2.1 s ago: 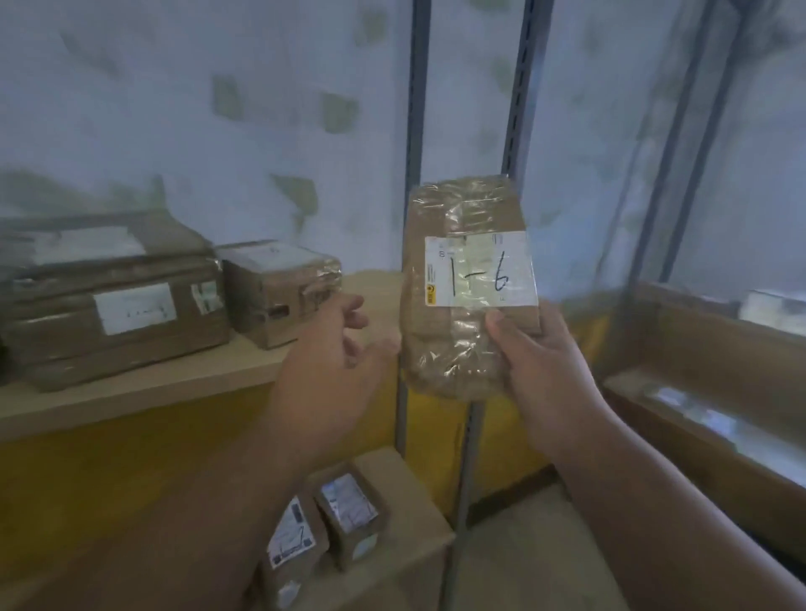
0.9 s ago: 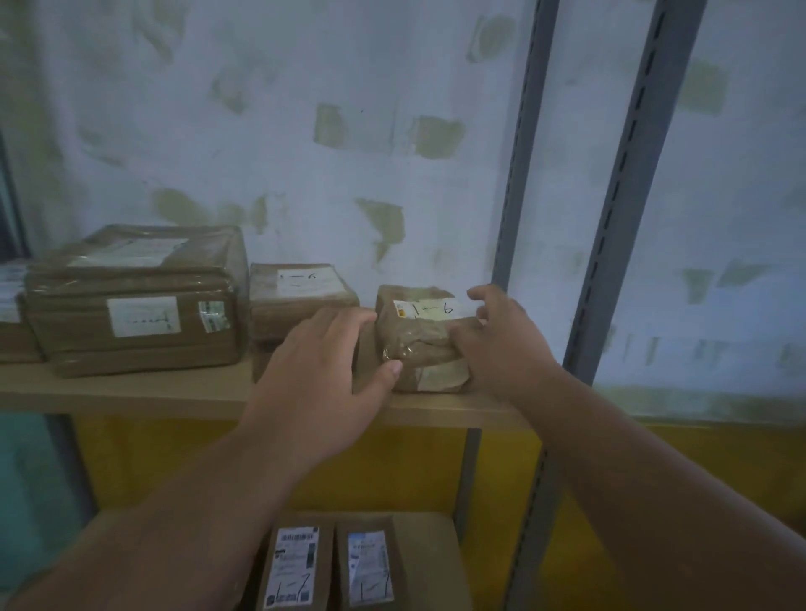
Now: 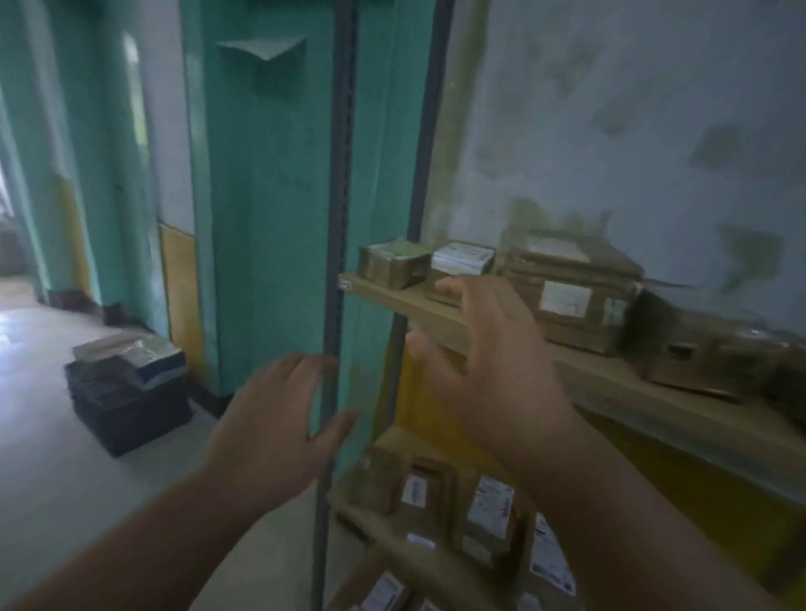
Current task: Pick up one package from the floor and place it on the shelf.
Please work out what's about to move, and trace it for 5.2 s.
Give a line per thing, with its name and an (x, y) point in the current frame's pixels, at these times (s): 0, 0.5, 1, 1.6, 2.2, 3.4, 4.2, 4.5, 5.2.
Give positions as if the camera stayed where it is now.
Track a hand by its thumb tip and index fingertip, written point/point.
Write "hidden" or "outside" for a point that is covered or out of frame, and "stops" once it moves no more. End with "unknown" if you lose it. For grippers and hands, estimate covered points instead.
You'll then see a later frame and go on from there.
brown cardboard box with yellow tape: (106, 348) (106, 348) (106, 348) (106, 348) (106, 348) (106, 348) (99, 333) (82, 310) (70, 222)
left hand: (359, 403)/(337, 361) (22, 372)/(14, 349) outside outside outside (56, 300)/(64, 301) (73, 326)/(78, 325) (66, 298)/(75, 299) (40, 218)/(58, 206)
right hand: (409, 332)/(430, 279) (53, 286)/(84, 251) outside outside outside (70, 300)/(86, 303) (83, 340)/(84, 342) (93, 301)/(100, 305) (44, 199)/(77, 203)

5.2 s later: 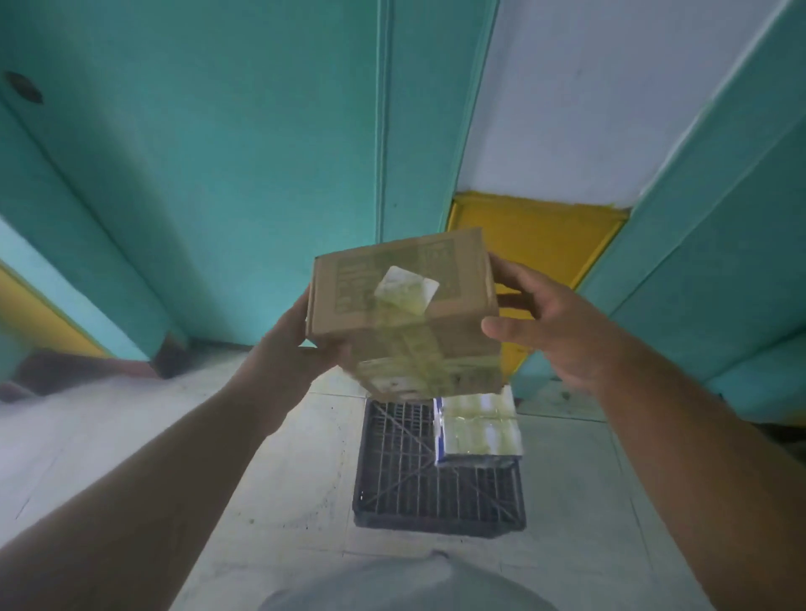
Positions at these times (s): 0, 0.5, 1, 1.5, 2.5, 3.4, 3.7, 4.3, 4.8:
brown cardboard box with yellow tape: (405, 315) (397, 341) (377, 272) (396, 254) (417, 262) (401, 233) (426, 222) (528, 237) outside
left hand: (346, 359)/(349, 287) (301, 249)/(312, 227) (280, 241)/(265, 199) (274, 239)/(230, 184) (313, 286)/(291, 257) (289, 242)/(268, 201) (324, 270)/(298, 225) (422, 282)/(403, 226) outside/(795, 426)
right hand: (481, 325)/(477, 260) (452, 276)/(479, 227) (463, 305)/(477, 283) (491, 309)/(519, 281) (488, 247)/(544, 209) (479, 233)/(523, 128) (487, 189)/(545, 128) (614, 220)/(788, 86) outside

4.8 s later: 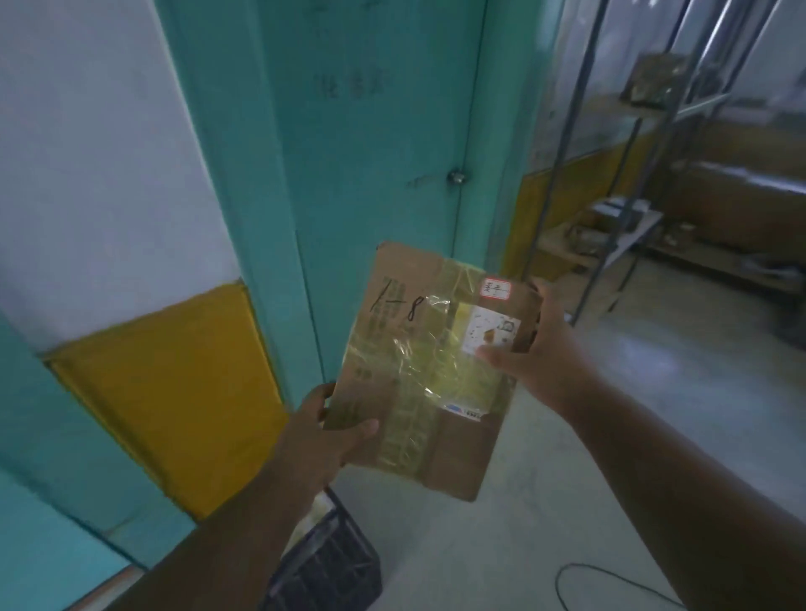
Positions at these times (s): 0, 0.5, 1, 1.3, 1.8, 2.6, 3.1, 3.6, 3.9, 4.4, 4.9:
brown cardboard box with yellow tape: (432, 369) (585, 338) (739, 311) (780, 288) (787, 245) (760, 218) (721, 219) (725, 238) (688, 266) (609, 293) (580, 295)
left hand: (377, 421)/(348, 384) (551, 358)/(523, 335) (679, 317)/(664, 297) (726, 295)/(709, 274) (742, 254)/(728, 241) (740, 227)/(728, 219) (710, 231)/(699, 227) (727, 255)/(712, 259) (698, 278)/(683, 284) (625, 302)/(612, 305) (593, 301)/(585, 304)
right hand: (477, 352)/(527, 279) (638, 331)/(685, 289) (787, 316)/outside outside outside (790, 209)/(795, 193) (738, 206)/(729, 190) (714, 233)/(694, 222) (681, 263)/(662, 252) (609, 284)/(596, 273) (585, 287)/(577, 281)

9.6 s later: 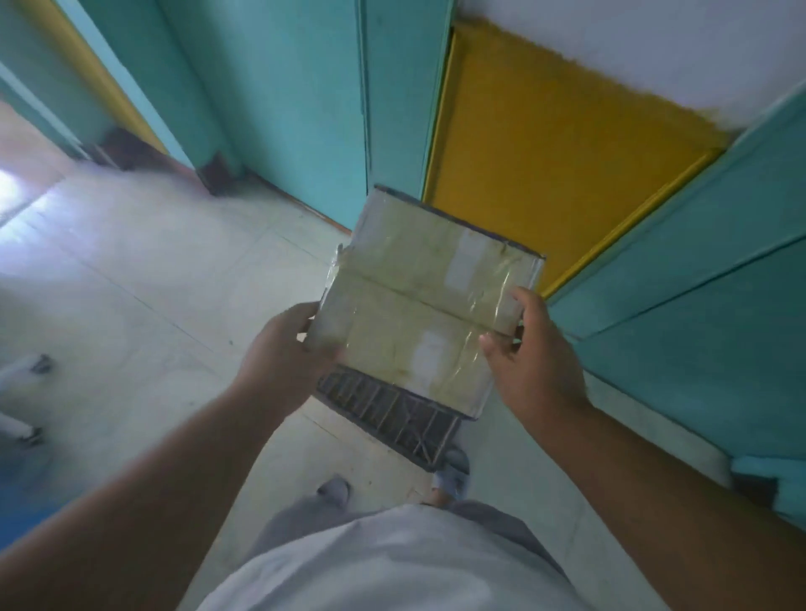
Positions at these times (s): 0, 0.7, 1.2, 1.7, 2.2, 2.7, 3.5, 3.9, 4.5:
white and blue taped carton: (423, 302) (348, 291) (351, 280) (316, 344) (327, 279) (391, 318) outside outside outside
left hand: (342, 344)/(332, 310) (214, 296)/(217, 254) (178, 328)/(174, 219) (137, 267)/(144, 213) (162, 252)/(164, 202) (207, 346)/(220, 293) outside unknown
right hand: (481, 334)/(508, 288) (382, 334)/(472, 278) (387, 337)/(483, 267) (334, 351)/(400, 265) (360, 342)/(443, 268) (448, 380)/(537, 361) outside unknown

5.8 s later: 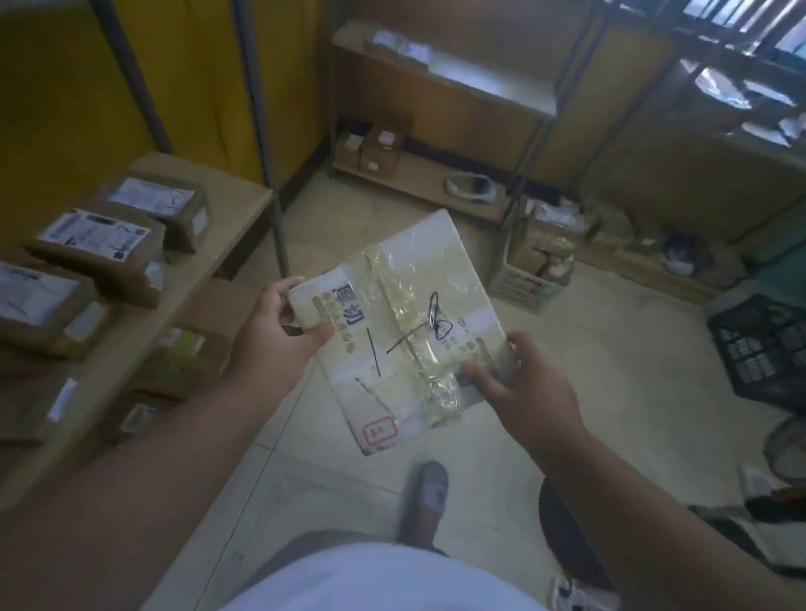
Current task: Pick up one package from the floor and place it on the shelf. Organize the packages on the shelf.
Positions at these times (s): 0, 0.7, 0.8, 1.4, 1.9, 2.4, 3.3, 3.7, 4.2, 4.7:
white and blue taped carton: (403, 331) (367, 201) (369, 191) (381, 199) (328, 286) (266, 305) (229, 292) (231, 301) (242, 293) (242, 293)
left hand: (332, 326)/(307, 281) (321, 237)/(277, 217) (322, 225)/(270, 216) (371, 248)/(348, 249) (327, 331)/(316, 336) (266, 337)/(250, 341) (233, 314)/(225, 322) (234, 314)/(218, 325) (259, 325)/(242, 328) (300, 334)/(281, 336)
right hand: (463, 366)/(493, 345) (404, 217)/(410, 205) (403, 207)/(411, 196) (385, 210)/(380, 198) (318, 269)/(336, 267) (260, 286)/(261, 273) (222, 264)/(223, 254) (222, 278)/(225, 266) (252, 300)/(247, 288) (288, 302)/(277, 288)

